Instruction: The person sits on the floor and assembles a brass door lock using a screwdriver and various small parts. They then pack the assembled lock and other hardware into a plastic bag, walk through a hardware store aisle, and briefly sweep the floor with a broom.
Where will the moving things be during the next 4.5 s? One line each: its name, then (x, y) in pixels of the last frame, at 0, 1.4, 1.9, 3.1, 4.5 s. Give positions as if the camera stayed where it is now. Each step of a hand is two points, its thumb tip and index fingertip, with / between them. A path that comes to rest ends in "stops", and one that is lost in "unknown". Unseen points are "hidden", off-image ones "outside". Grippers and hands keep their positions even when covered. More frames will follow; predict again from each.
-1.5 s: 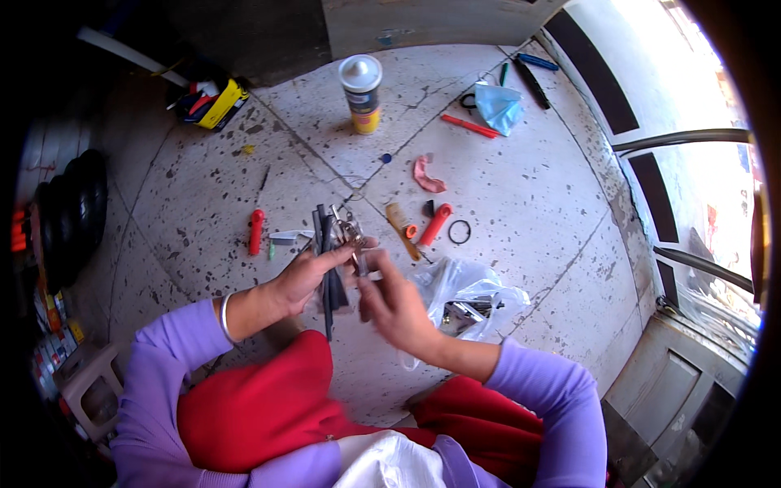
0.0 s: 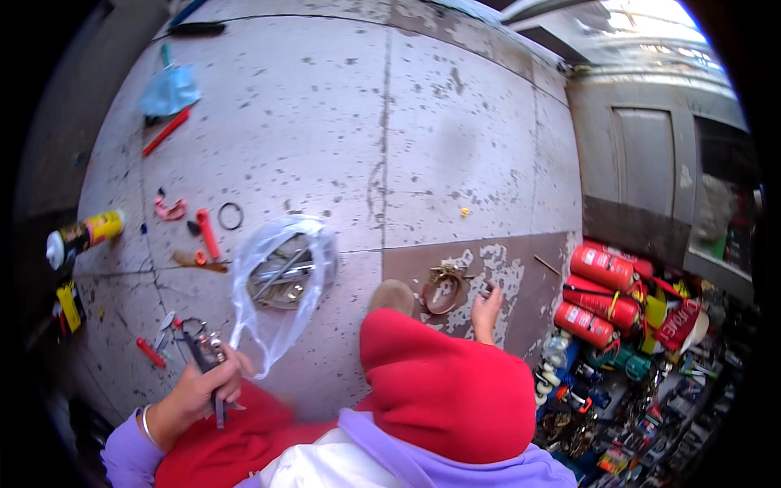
brass hose clamp: (443, 289) (465, 214) (384, 179) (547, 478) (518, 485)
bundle of long dark metal tools: (205, 364) (278, 377) (287, 396) outside (593, 476)
left hand: (233, 365)/(237, 368) (287, 397)/(290, 385) (297, 420)/(298, 395) outside (588, 481)/(586, 478)
right hand: (479, 298)/(490, 282) (473, 218)/(480, 218) (396, 194)/(396, 183) outside outside

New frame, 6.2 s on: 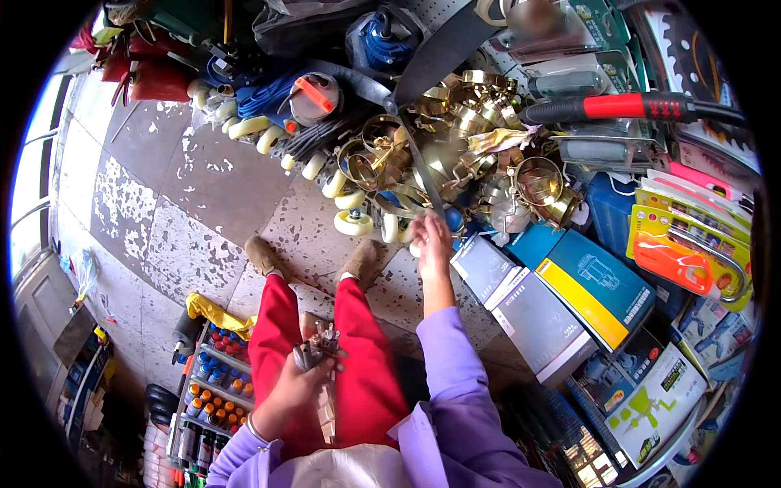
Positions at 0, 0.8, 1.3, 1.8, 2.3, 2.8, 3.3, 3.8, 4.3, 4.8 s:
brass hose clamp: (417, 203) (536, 183) (542, 179) (542, 182) (536, 182) (536, 182) hidden hidden hidden hidden
bundle of long dark metal tools: (315, 354) (305, 363) (312, 365) (308, 365) (309, 367) (298, 380) (220, 454) (125, 447) (88, 422) (106, 432)
long copper-colored bolts: hidden hidden hidden hidden hidden hidden (206, 431) (89, 438) hidden hidden
small metal lock part with flat tailpiece: (326, 337) (314, 347) (322, 351) (320, 351) (322, 353) (316, 356) (225, 445) (80, 432) hidden (88, 423)
left hand: (329, 362)/(334, 348) (320, 371)/(325, 355) (331, 370)/(333, 360) (327, 369)/(330, 360) (324, 375)/(330, 357) (325, 390)/(329, 356) (228, 470)/(220, 413) (117, 458)/(97, 415) (77, 420)/(67, 397) (95, 428)/(93, 422)
right hand: (431, 217)/(431, 210) (531, 220)/(520, 206) (546, 220)/(541, 205) (553, 223)/(548, 214) (540, 221)/(534, 212) (383, 299)/(368, 292) (202, 436)/(192, 399) (77, 432)/(70, 417) unknown

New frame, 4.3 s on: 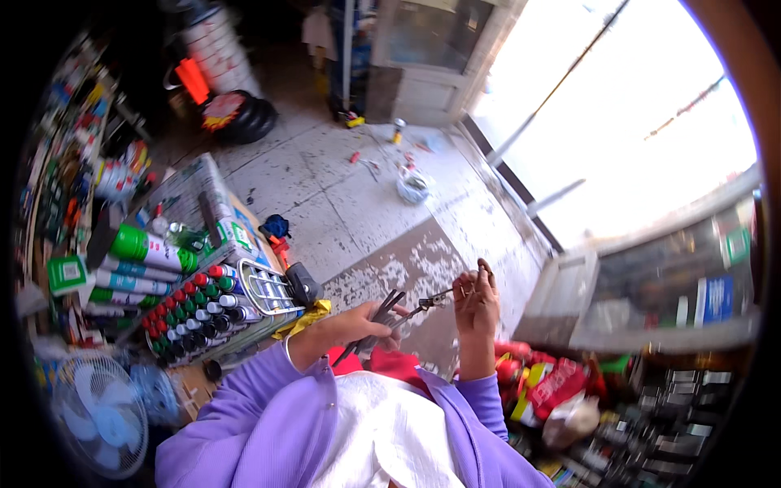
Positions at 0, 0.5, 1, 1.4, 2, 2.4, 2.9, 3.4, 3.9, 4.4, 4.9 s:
bundle of long dark metal tools: (372, 325) (321, 221) (285, 124) (235, 80) (260, 39) (274, 21) (269, 32) (265, 59) (276, 20) (262, 4) outside
long copper-colored bolts: (461, 288) hidden hidden hidden hidden hidden hidden hidden hidden hidden outside
small metal lock part with flat tailpiece: (428, 303) (344, 173) (341, 76) (342, 30) outside (313, 32) (302, 47) (325, 71) (300, 38) hidden hidden
left hand: (390, 333)/(407, 316) (336, 210)/(340, 198) (295, 118)/(298, 119) (245, 74)/(249, 79) (262, 34)/(265, 37) (278, 17)/(281, 19) (270, 30)/(273, 32) (269, 56)/(269, 60) (278, 17)/(279, 22) (261, 2)/(263, 4) outside
right hand: (481, 271)/(477, 259) (360, 162)/(358, 160) (309, 123)/(310, 124) (342, 32)/(340, 35) (355, 6)/(354, 6) (318, 36)/(318, 36) (304, 44)/(304, 42) (333, 63)/(330, 64) (301, 36)/(300, 38) (274, 0)/(275, 3) outside

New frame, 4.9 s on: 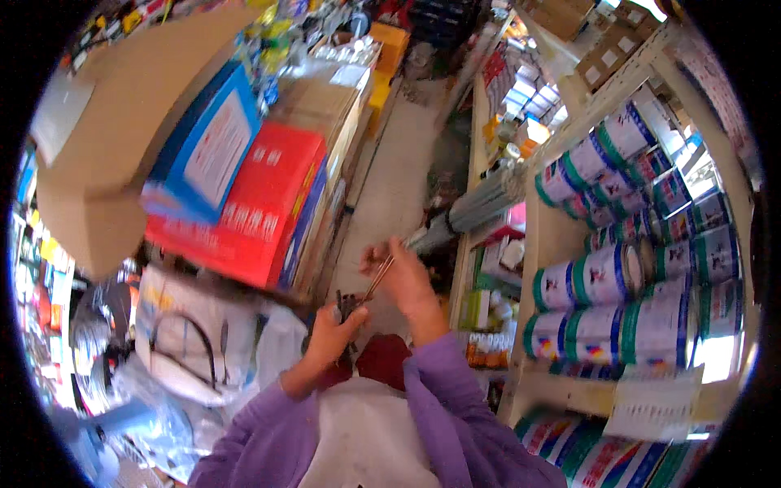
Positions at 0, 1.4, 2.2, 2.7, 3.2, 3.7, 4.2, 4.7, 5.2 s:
bundle of long dark metal tools: (345, 317) (428, 38) (420, 5) (431, 3) outside outside outside outside (149, 10)
long copper-colored bolts: (379, 276) (437, 28) (511, 0) hidden hidden hidden hidden hidden hidden
left hand: (363, 313)/(366, 307) (435, 36)/(434, 42) (424, 3)/(424, 6) (435, 2)/(433, 5) outside outside outside outside (150, 9)/(146, 11)
right hand: (395, 239)/(381, 257) (437, 31)/(435, 36) (509, 1)/outside (515, 6)/(516, 4) outside outside outside (273, 0)/(268, 3) (252, 15)/(249, 19)

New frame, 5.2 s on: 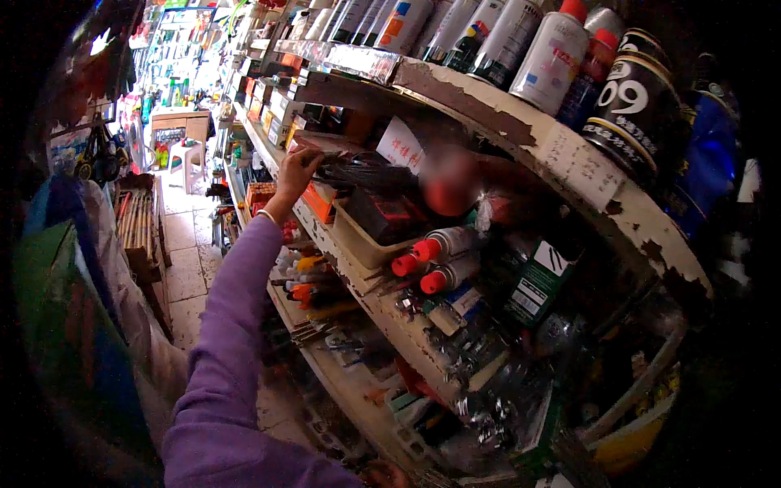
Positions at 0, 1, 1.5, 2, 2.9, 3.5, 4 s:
left hand: (318, 153)/(317, 149) (303, 311)/(311, 297) outside unknown
right hand: (372, 454)/(374, 448) outside/(357, 481) outside unknown

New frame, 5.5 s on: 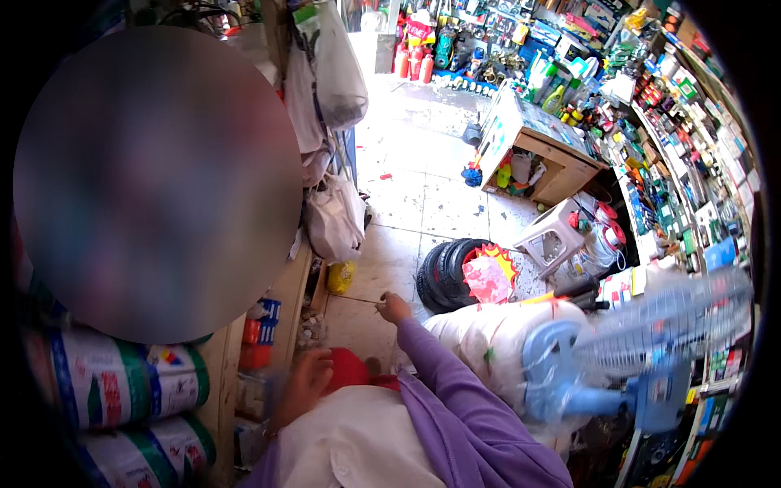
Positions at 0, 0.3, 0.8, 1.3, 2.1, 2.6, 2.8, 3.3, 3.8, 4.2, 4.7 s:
clear plastic bag of hardware: hidden hidden (374, 138) (374, 138) (374, 138) (374, 138) (374, 138) (378, 128) (386, 92) (375, 68) (376, 36)
left hand: (330, 375)/(327, 354) (377, 267)/(378, 254) (417, 158)/(415, 155) (430, 111)/(425, 113) (405, 90)/(401, 95) (404, 123)/(405, 128) (397, 135)/(402, 144) (392, 122)/(392, 124) (397, 79)/(397, 81) (393, 74)/(390, 73) (389, 38)/(385, 40)
right hand: (374, 307)/(382, 299) (409, 255)/(414, 251) (485, 262)/(489, 270) (471, 119)/(472, 120) (425, 107)/(425, 108) (386, 115)/(386, 115) (384, 128)/(383, 127) (382, 127)/(383, 130) (405, 101)/(404, 98) (393, 68)/(392, 70) (389, 35)/(388, 35)

